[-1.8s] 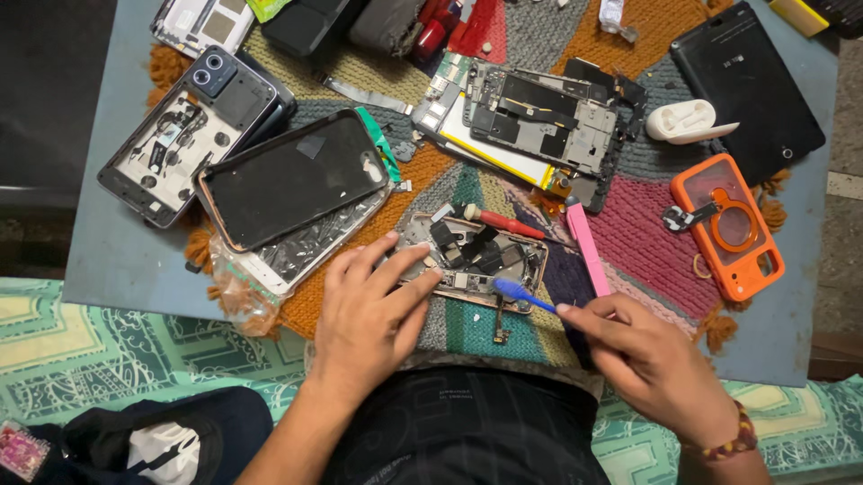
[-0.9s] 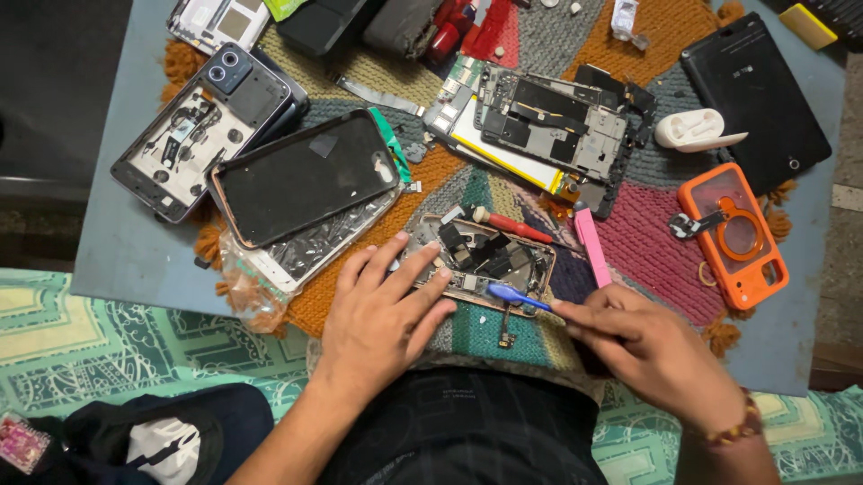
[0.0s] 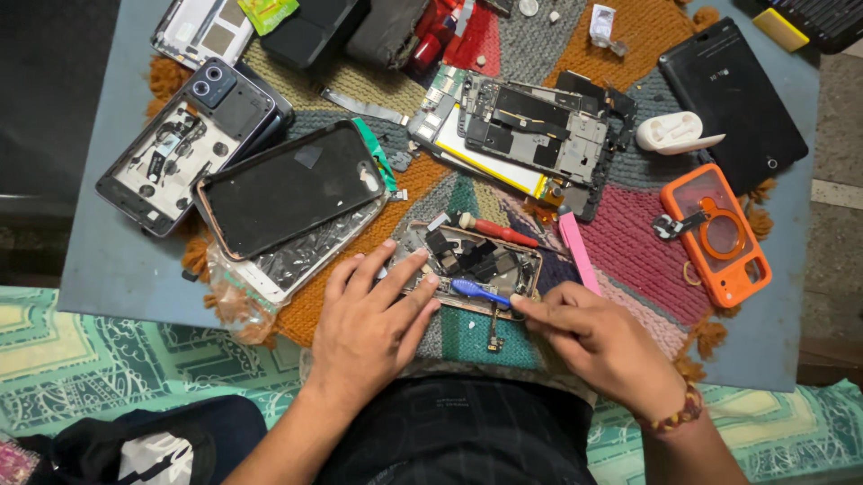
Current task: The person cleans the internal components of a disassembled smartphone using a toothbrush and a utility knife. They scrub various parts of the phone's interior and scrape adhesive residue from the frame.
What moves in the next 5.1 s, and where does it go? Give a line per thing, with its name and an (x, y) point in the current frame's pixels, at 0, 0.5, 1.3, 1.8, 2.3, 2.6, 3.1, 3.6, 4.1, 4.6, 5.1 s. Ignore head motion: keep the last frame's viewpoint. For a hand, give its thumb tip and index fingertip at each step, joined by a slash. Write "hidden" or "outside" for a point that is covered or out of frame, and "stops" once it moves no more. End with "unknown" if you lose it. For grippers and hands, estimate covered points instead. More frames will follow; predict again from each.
blue and pink toothbrush: (527, 309) (546, 318) (549, 323) (541, 317) (524, 318) (532, 317) (532, 322) (539, 329) (526, 324) (521, 323) (521, 306)
left hand: (435, 308)/(434, 280) (460, 357)/(433, 282) (433, 311)/(434, 285) (431, 311)/(434, 285) (432, 311)/(433, 286) (429, 312)/(430, 287) (429, 312)/(430, 286) (432, 311)/(433, 288) stops
right hand: (556, 340)/(523, 304) (565, 344)/(535, 310) (554, 347)/(525, 313) (549, 344)/(523, 312) (543, 347)/(516, 314) (550, 345)/(525, 312) (550, 346)/(521, 313) (555, 351)/(514, 318) (551, 352)/(513, 318) (541, 352)/(507, 319) (518, 328)/(511, 291)

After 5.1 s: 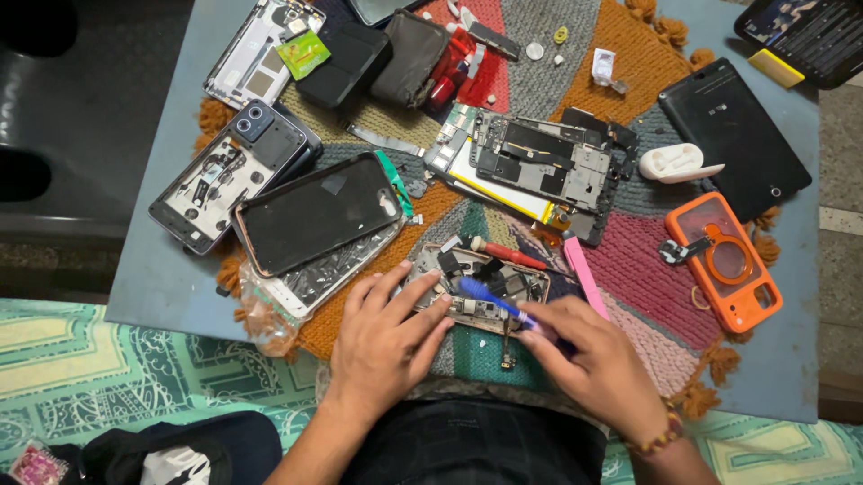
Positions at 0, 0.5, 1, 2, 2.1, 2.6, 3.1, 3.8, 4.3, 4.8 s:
blue and pink toothbrush: (529, 322) (514, 308) (510, 301) (560, 346) (560, 347) (538, 353) stops
left hand: (448, 325)/(448, 301) (447, 319)/(440, 291) (449, 341)/(445, 323) (467, 377)/(478, 341) (459, 379)/(475, 340) (485, 366)/(474, 324) (469, 362)/(471, 331) (463, 359)/(467, 332) stops
right hand: (525, 344)/(519, 307) (504, 323)/(504, 295) (498, 326)/(509, 300) (549, 362)/(550, 329) (556, 364)/(554, 320) (542, 382)/(522, 334) (549, 374)/(524, 323) (558, 376)/(526, 329) (551, 378)/(526, 329) (549, 388)/(521, 338)

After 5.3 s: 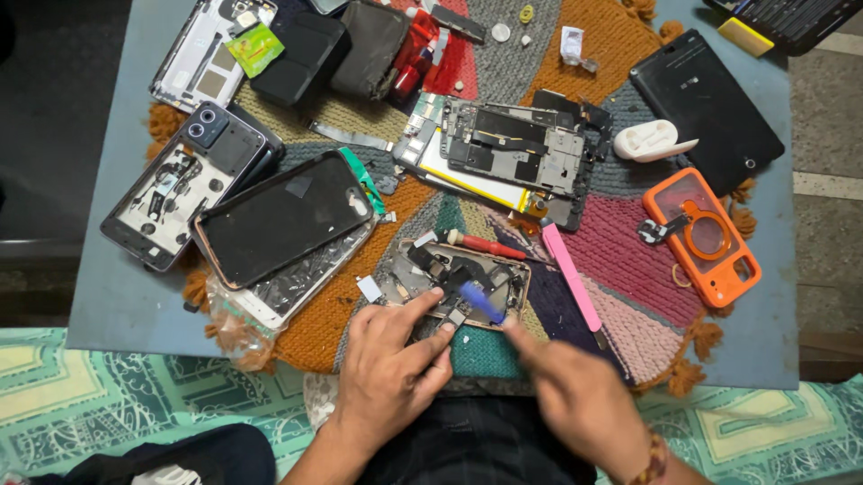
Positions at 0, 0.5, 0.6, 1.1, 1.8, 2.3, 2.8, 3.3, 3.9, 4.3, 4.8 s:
blue and pink toothbrush: (522, 337) (523, 333) (508, 356) (506, 355) (521, 332) (522, 324) (520, 327) (525, 324) (504, 359) (530, 326) (527, 326)

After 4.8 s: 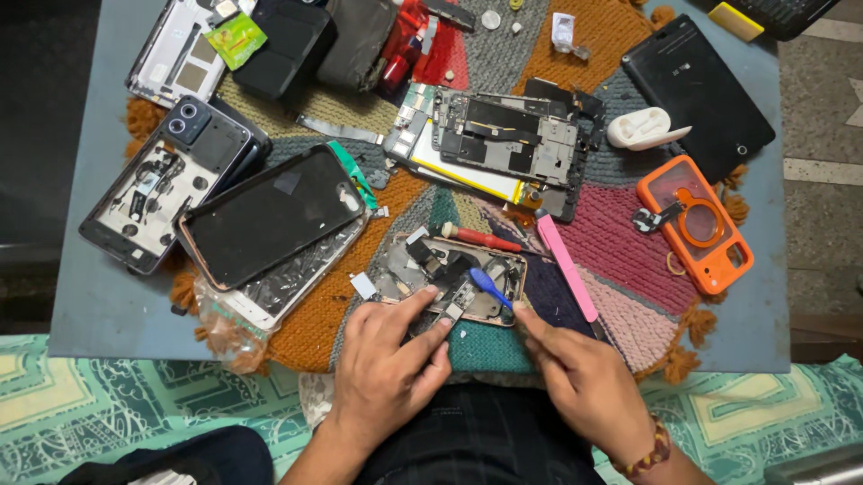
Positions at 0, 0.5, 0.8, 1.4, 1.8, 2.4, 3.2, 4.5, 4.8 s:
blue and pink toothbrush: (526, 321) (555, 319) (545, 321) (529, 324) (528, 322) (549, 324) (519, 371) (575, 233) (575, 233)
pink utility knife: (568, 268) (568, 268) (568, 268) (568, 268) (568, 268) (568, 268) (568, 268) (576, 265) (631, 337)
narrow phone logic board with flex cables: (454, 306) (444, 294) (433, 291) (420, 292) (422, 294) (458, 299) (464, 311) (469, 317) (470, 318)
left hand: (444, 349)/(443, 324) (422, 323)/(417, 303) (407, 307)/(401, 283) (412, 334)/(387, 287) (403, 334)/(384, 293) (431, 325)/(433, 283) (432, 316)/(436, 286) (440, 314)/(440, 284) (443, 315)/(441, 285)
right hand: (536, 366)/(511, 318) (566, 347)/(558, 301) (554, 347)/(549, 298) (539, 348)/(532, 298) (538, 346)/(533, 295) (552, 346)/(549, 299) (538, 399)/(497, 352) (580, 287)/(591, 271) (583, 321)/(598, 314)

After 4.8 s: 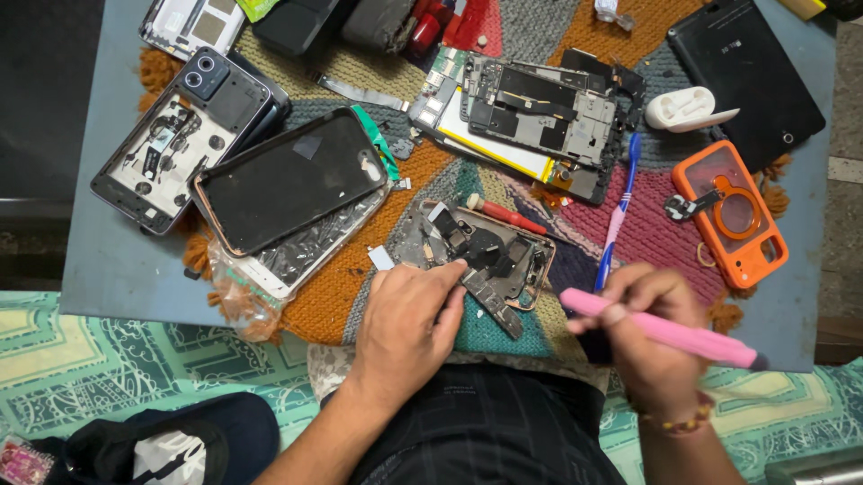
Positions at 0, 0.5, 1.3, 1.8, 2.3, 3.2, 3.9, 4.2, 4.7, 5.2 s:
blue and pink toothbrush: (619, 217) (619, 217) (619, 217) (619, 217) (619, 217) (619, 217) (619, 217) (619, 217) (641, 205) (587, 275)
pink utility knife: (661, 330) (556, 364) (557, 355) (557, 361) (545, 361) (539, 350) (630, 284) (593, 260) (601, 252) (601, 252)
left hand: (462, 295)/(463, 265) (457, 293)/(463, 270) (455, 293)/(465, 273) (457, 293)/(465, 273) (461, 295)/(463, 273) (460, 296)/(457, 260) (444, 287)/(445, 263) (449, 289)/(445, 266) (444, 294)/(448, 273) (442, 291)/(447, 273)
right hand: (609, 310)/(626, 304) (527, 362)/(539, 355) (523, 353)/(538, 346) (524, 355)/(540, 351) (517, 360)/(525, 352) (511, 347)/(525, 340) (636, 250)/(632, 267) (616, 245)/(634, 235) (636, 207)/(638, 207) (613, 303)/(606, 276)

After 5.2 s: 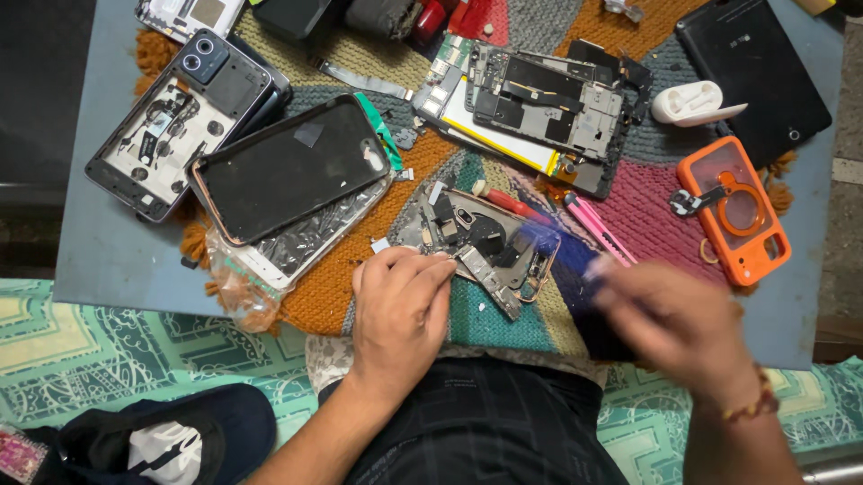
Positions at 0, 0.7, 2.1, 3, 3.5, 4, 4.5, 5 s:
blue and pink toothbrush: (600, 267) (561, 306) (564, 299) (576, 285) (566, 314) (555, 290) (554, 309) (555, 296)
narrow phone logic board with flex cables: (488, 280) (487, 286) (482, 298) (497, 272) (472, 272) (469, 272) (456, 269) (455, 269)
left hand: (447, 282)/(452, 263) (443, 280)/(452, 263) (442, 282)/(459, 263) (499, 306)/(489, 265) (457, 296)/(471, 265) (450, 296)/(470, 268) (429, 290)/(455, 258) (426, 290)/(454, 258)
right hand: (619, 297)/(613, 270) (569, 327)/(544, 285) (575, 325)/(554, 281) (585, 306)/(575, 265) (573, 328)/(559, 290) (565, 311)/(553, 271) (567, 321)/(551, 283) (564, 313)/(545, 270)

